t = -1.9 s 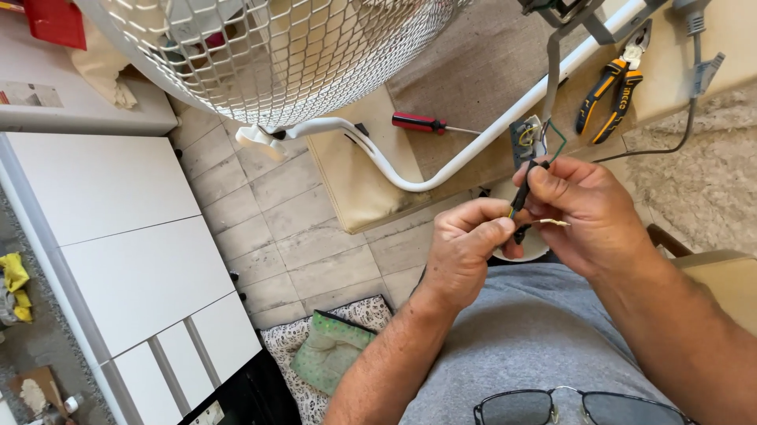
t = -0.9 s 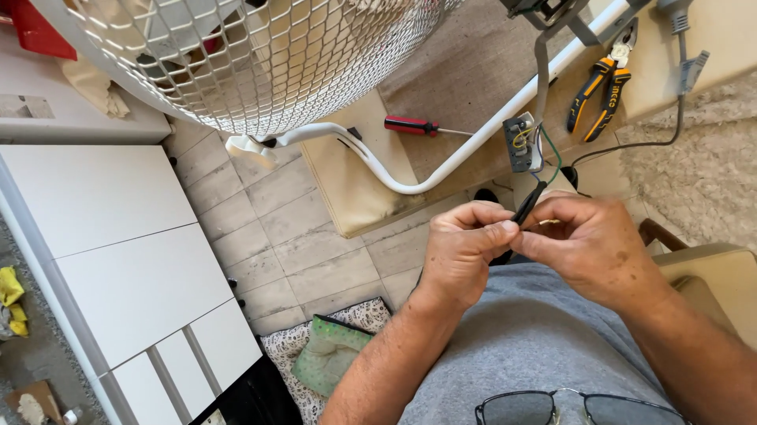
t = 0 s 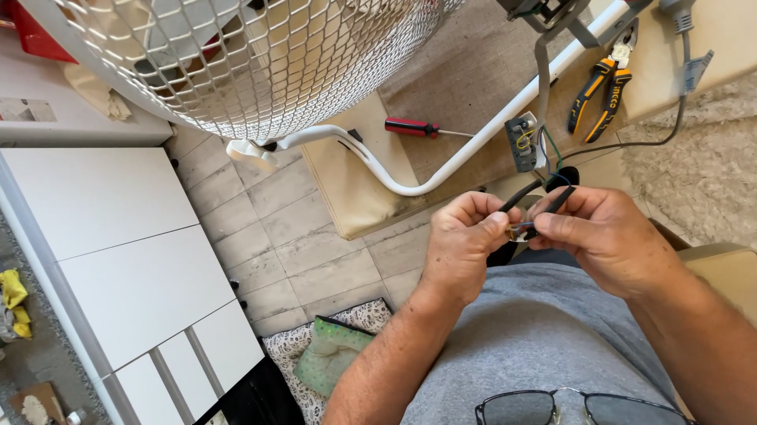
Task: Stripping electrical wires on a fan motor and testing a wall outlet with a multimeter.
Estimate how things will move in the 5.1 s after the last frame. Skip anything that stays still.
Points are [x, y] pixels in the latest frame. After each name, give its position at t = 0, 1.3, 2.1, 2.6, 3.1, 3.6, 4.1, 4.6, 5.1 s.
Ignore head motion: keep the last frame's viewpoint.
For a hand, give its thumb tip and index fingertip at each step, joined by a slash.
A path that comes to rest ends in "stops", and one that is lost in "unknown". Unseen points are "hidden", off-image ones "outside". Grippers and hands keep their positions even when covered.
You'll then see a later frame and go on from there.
bundle of fan wires with black sleeves: [524, 222] [540, 217] [542, 216] [537, 213] [533, 215] [532, 215] [524, 214] [523, 219] [508, 210]
left hand: [507, 216]/[504, 210] [530, 233]/[528, 236] [532, 246]/[530, 245] [521, 239]/[524, 239] [517, 240]/[524, 242] [529, 232]/[529, 238] [520, 232]/[518, 235] [505, 224]/[509, 233] [489, 216]/[490, 224]
right hand: [539, 222]/[536, 216] [560, 191]/[544, 195] [571, 170]/[565, 181] [565, 201]/[548, 195] [542, 209]/[542, 217] [552, 201]/[539, 210] [534, 243]/[539, 238] [566, 223]/[569, 224] [561, 208]/[562, 197]

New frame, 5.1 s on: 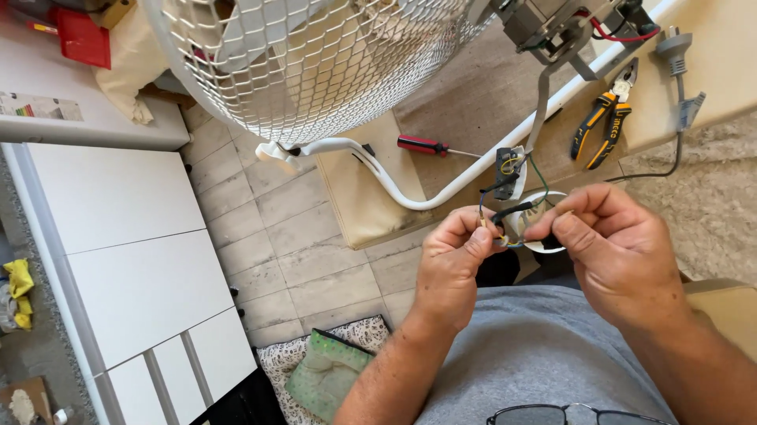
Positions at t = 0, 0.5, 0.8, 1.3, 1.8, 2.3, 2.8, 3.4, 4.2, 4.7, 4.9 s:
bundle of fan wires with black sleeves: [509, 222] [494, 217] [488, 216] [479, 210] [484, 200] [523, 201] [530, 223] [470, 204] [459, 172] [455, 160] [453, 156]
white plastic motor cover: [542, 221] [542, 221] [542, 221] [542, 221] [542, 221] [557, 278] [503, 202] [454, 145] [390, 200] [361, 206] [364, 203]
left hand: [490, 227]/[491, 234] [473, 223]/[477, 225] [476, 238]/[472, 221] [477, 238]/[465, 215] [482, 227]/[466, 212] [530, 230]/[512, 209] [540, 260]/[527, 229] [477, 231]/[463, 208] [458, 194]/[452, 174] [458, 176]/[449, 159] [454, 172]/[447, 156]
right hand: [558, 222]/[559, 213] [537, 212]/[541, 195] [521, 213]/[519, 190] [515, 201]/[513, 183] [551, 209]/[553, 200] [575, 242]/[582, 242] [609, 212]/[614, 198] [510, 172]/[514, 141] [456, 210]/[466, 192] [403, 230]/[419, 241] [401, 200]/[413, 208]

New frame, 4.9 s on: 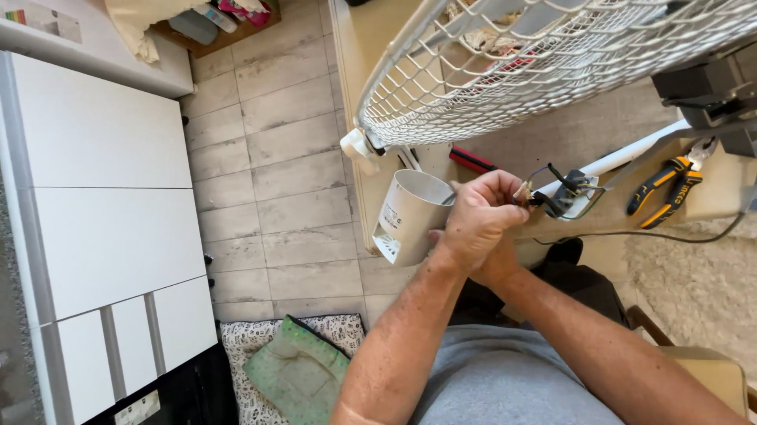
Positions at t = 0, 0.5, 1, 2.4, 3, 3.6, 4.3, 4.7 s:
bundle of fan wires with black sleeves: [535, 196] [560, 180] [533, 183] [571, 200] [575, 204] [591, 194] stops
white plastic motor cover: [410, 217] [485, 158] [506, 137] stops
left hand: [530, 213]/[527, 195] [554, 196]/[557, 176] [529, 185]/[534, 177] [551, 191]/[554, 190] [558, 204]/[561, 200] [551, 210]/[558, 198] [368, 249]/[369, 246] [280, 178]/[280, 176]
right hand: [449, 222]/[459, 233] [519, 175]/[526, 176] [509, 202]/[523, 199] [606, 216]/[606, 211] [593, 222]/[596, 210] [600, 221]/[614, 192] [583, 260]/[586, 255] [371, 260]/[372, 250]

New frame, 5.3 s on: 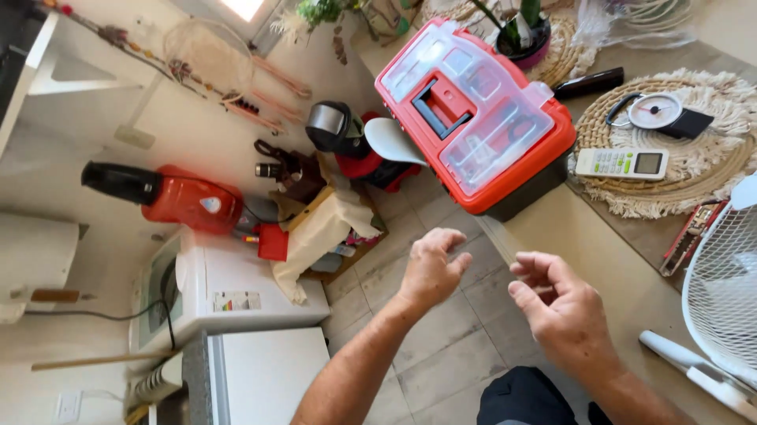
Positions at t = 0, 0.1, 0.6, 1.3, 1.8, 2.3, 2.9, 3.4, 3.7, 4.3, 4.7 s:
red and black toolbox with hinged lid: [473, 118] [473, 118] [461, 119] [459, 121] [460, 117] [460, 119] [456, 115] [466, 128] [471, 133] [447, 109] [432, 140]
left hand: [468, 255]/[465, 243] [461, 205]/[455, 179] [469, 33]/[460, 25] [477, 32]/[456, 37] [477, 12]/[451, 36] [461, 24]/[456, 34] [465, 22]/[441, 34] [474, 35]/[469, 46] [482, 14]/[474, 29] [413, 6]/[400, 19] [356, 24]/[363, 41]
right hand: [515, 288]/[516, 264] [509, 242]/[520, 212] [522, 98]/[560, 90] [522, 79]/[548, 85] [560, 69]/[567, 94] [551, 96]/[553, 108] [537, 80]/[552, 103] [550, 81]/[533, 116] [578, 85]/[578, 102] [523, 121]/[502, 141] [513, 133]/[509, 141]

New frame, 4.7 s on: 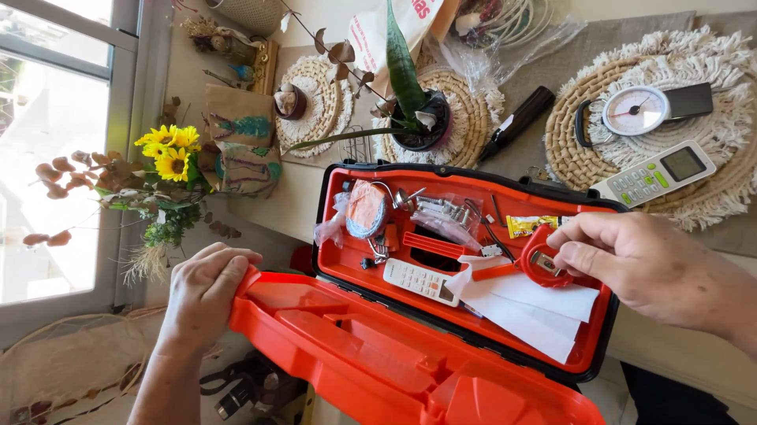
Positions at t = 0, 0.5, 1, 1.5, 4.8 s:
red and black toolbox with hinged lid: [444, 313] [450, 310] [437, 309] [431, 324] [406, 341]
red toolbox tray with small items: [464, 254] [460, 252] [450, 254] [435, 273] hidden
left hand: [237, 258]/[259, 261] [226, 272]/[250, 267] [225, 301]/[244, 295] [218, 343]/[229, 317] [124, 341]/[136, 313]
right hand: [559, 253]/[551, 258] [442, 253]/[450, 254] [439, 232]/[438, 239] [425, 245]/[428, 256] unknown

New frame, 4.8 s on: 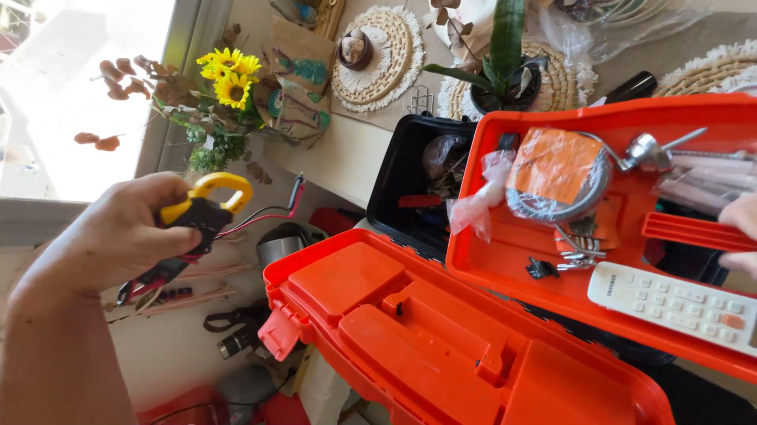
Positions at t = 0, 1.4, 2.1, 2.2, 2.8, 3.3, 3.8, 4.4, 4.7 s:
red and black toolbox with hinged lid: [473, 295] [489, 294] [535, 238] [524, 233] [532, 239] [536, 235] [539, 234] [537, 233] [541, 242]
red toolbox tray with small items: hidden [533, 221] [558, 180] [558, 180] hidden hidden hidden hidden hidden
yellow and black clamp multimeter with leads: [195, 224] [249, 269] [292, 149] [312, 129] [375, 101] [383, 100] [383, 92] [390, 94] [385, 102]
left hand: [193, 239]/[204, 215] [295, 290]/[267, 247] [331, 177]/[322, 143] [345, 148]/[333, 134] [431, 103]/[381, 119] [426, 116]/[393, 122] [427, 107]/[403, 110] [431, 114]/[402, 117] [422, 125]/[385, 119]

